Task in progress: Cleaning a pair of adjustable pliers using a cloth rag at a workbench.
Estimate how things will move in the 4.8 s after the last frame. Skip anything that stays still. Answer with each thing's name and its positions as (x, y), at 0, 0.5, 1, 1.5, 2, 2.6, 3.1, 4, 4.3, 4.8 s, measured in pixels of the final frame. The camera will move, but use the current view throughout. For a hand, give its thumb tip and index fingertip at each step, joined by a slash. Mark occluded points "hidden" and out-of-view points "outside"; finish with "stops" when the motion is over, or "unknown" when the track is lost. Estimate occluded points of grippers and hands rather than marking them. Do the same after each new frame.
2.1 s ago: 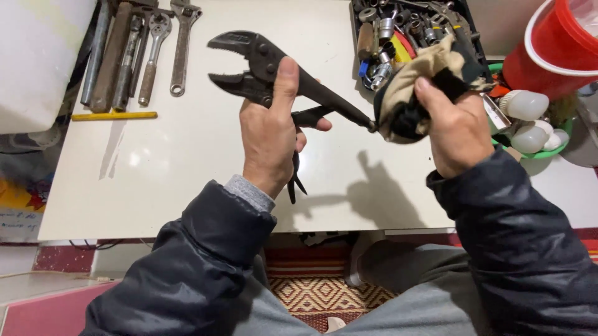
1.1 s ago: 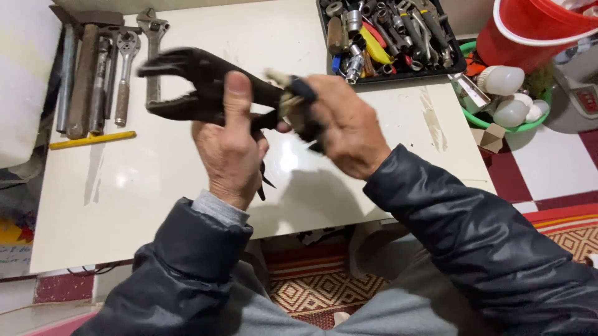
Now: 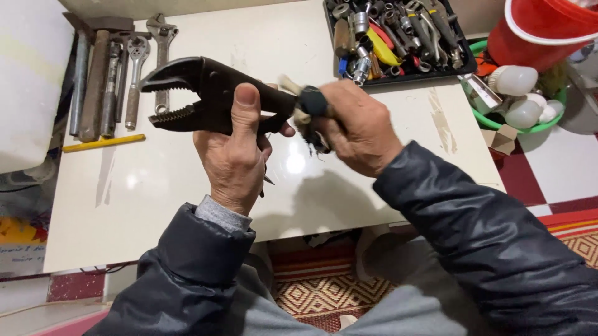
black locking pliers: (256, 95) (249, 94) (256, 109) (275, 105) (285, 110) (263, 102) (251, 96) (267, 104) (262, 97) (280, 84)
beige and black cloth rag: (310, 114) (303, 114) (348, 158) (305, 128) (342, 159) (318, 129) (324, 133) (354, 166) (313, 124) (334, 119)
left hand: (253, 86)/(265, 104) (240, 80)/(258, 102) (242, 91)/(287, 112) (262, 85)/(279, 117) (280, 86)/(294, 132) (253, 81)/(261, 111) (236, 75)/(249, 107) (253, 80)/(288, 117) (249, 74)/(274, 106) (262, 76)/(261, 87)
right hand: (316, 114)/(307, 105) (315, 114)/(307, 88) (345, 164)/(330, 168) (335, 117)/(318, 101) (330, 172)/(311, 169) (310, 130)/(304, 143) (323, 137)/(316, 139) (342, 170)/(332, 181) (319, 145)/(327, 129) (327, 135)/(319, 137)

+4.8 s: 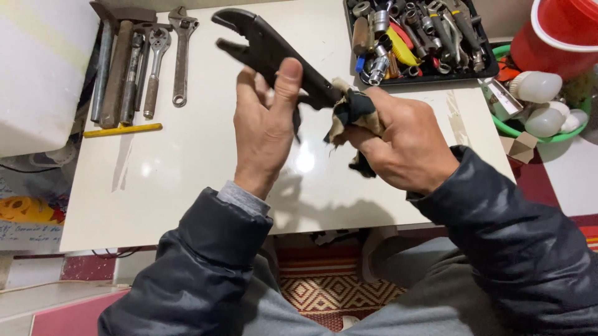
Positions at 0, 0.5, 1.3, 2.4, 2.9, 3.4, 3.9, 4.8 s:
black locking pliers: (301, 78) (307, 113) (307, 103) (329, 103) (344, 125) (333, 116) (334, 118) (337, 122)
beige and black cloth rag: (353, 117) (354, 126) (363, 113) (359, 124) (368, 110) (396, 81) (374, 105) (359, 122)
left hand: (285, 69)/(281, 82) (347, 138)/(302, 78) (339, 118)/(337, 131) (335, 122)/(331, 123) (326, 140)/(331, 133) (329, 137)/(317, 143) (325, 141)/(315, 144) (330, 144)/(321, 147)
right hand: (345, 133)/(337, 133) (370, 97)/(371, 92) (391, 71)/(360, 86) (339, 80)/(344, 100) (369, 66)/(364, 80) (384, 64)/(413, 62) (368, 95)/(353, 75) (367, 106)/(343, 87)

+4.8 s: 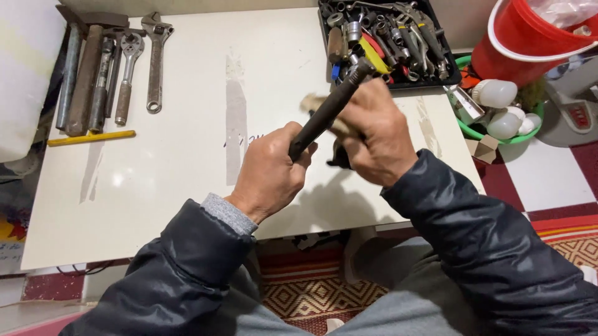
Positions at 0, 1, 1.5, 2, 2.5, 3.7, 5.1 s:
black locking pliers: (316, 126) (297, 113) (299, 120) (305, 123) (318, 122) (311, 127) (305, 129)
beige and black cloth rag: (336, 126) (332, 120) (323, 122) (311, 90) (338, 61) (339, 117) (328, 116)
left hand: (309, 148)/(301, 151) (316, 137)/(315, 129) (311, 143)/(309, 149) (320, 157)/(319, 161) (318, 153)/(312, 158) (306, 149)/(294, 140) (334, 154)/(294, 131)
right hand: (343, 110)/(320, 93) (363, 118)/(342, 100) (322, 122)/(313, 106) (320, 106)/(309, 92) (343, 71)/(328, 50) (314, 104)/(320, 91) (324, 112)/(338, 118)

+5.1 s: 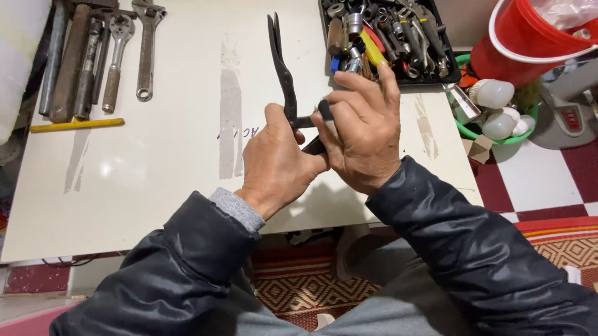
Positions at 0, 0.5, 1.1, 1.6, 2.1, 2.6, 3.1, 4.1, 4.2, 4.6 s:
black locking pliers: (301, 123) (305, 124) (304, 129) (304, 136) (299, 135) (304, 132) (321, 144) (338, 173) (339, 175) (335, 165)
beige and black cloth rag: (326, 110) (347, 86) (356, 118) (370, 120) (387, 104) (398, 108) (393, 91) (387, 92) (405, 82) (355, 109)
left hand: (330, 150)/(290, 124) (318, 152)/(282, 129) (307, 158)/(275, 135) (321, 182)/(296, 149) (302, 169)/(278, 138) (323, 174)/(295, 145) (326, 182)/(315, 149) (337, 210)/(331, 177) (335, 220)/(336, 179) (333, 204)/(334, 170)
right hand: (322, 106)/(336, 113) (338, 87)/(345, 96) (349, 81)/(377, 108) (366, 87)/(359, 74) (380, 75)/(382, 86) (385, 81)/(385, 81) (413, 58)/(396, 58) (387, 63)/(385, 71) (410, 47)/(412, 54) (344, 121)/(345, 103)

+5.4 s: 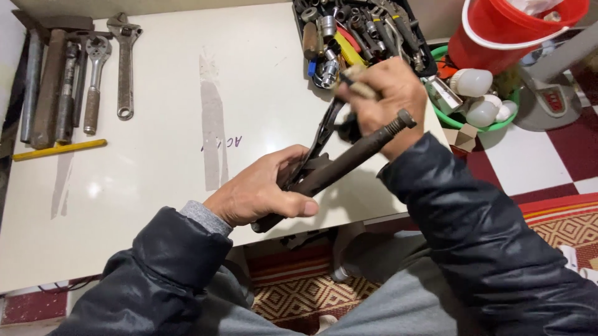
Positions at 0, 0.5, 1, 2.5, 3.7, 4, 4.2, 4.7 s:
black locking pliers: (318, 168) (299, 143) (285, 136) (294, 149) (297, 135) (319, 155) (312, 152) (274, 143)
beige and black cloth rag: (355, 98) (369, 105) (348, 113) (333, 135) (323, 157) (334, 181) (322, 198) (327, 199)
left hand: (314, 209)/(315, 180) (303, 168)/(332, 162) (270, 106)/(319, 145) (296, 132)/(286, 182) (270, 117)/(322, 148) (320, 146)/(316, 130) (319, 136)/(274, 103) (294, 121)/(266, 123)
right hand: (337, 92)/(350, 87) (364, 77)/(360, 79) (347, 98)/(347, 85) (327, 133)/(312, 98) (300, 176)/(313, 110) (308, 169)/(310, 135) (298, 176)/(296, 157) (296, 182)/(303, 194)

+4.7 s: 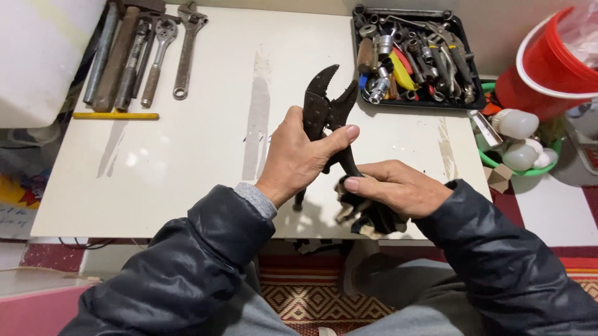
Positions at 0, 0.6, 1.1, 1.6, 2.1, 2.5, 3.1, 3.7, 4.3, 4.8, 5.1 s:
black locking pliers: (327, 145) (336, 136) (343, 132) (329, 125) (312, 108) (285, 99) (284, 100) (285, 105) (292, 106) (286, 104) (297, 108)
beige and black cloth rag: (368, 209) (369, 217) (357, 201) (345, 209) (378, 204) (409, 165) (332, 193) (344, 175) (340, 205) (395, 166) (387, 164)
left hand: (355, 128)/(321, 125) (339, 112)/(354, 129) (358, 105)/(372, 129) (339, 94)/(359, 103) (321, 84)/(336, 94) (294, 78)/(291, 99) (287, 79)/(289, 85) (291, 82)/(290, 85) (300, 87)/(296, 93) (304, 91)/(317, 74) (312, 92)/(327, 88)
right hand: (341, 187)/(343, 200) (361, 169)/(350, 186) (358, 152)/(344, 172) (341, 162)/(326, 179) (370, 163)/(361, 177) (460, 107)/(398, 119) (333, 167)/(340, 175) (340, 162)/(356, 154) (346, 163)/(351, 164) (389, 126)/(415, 105) (390, 130)/(398, 116)

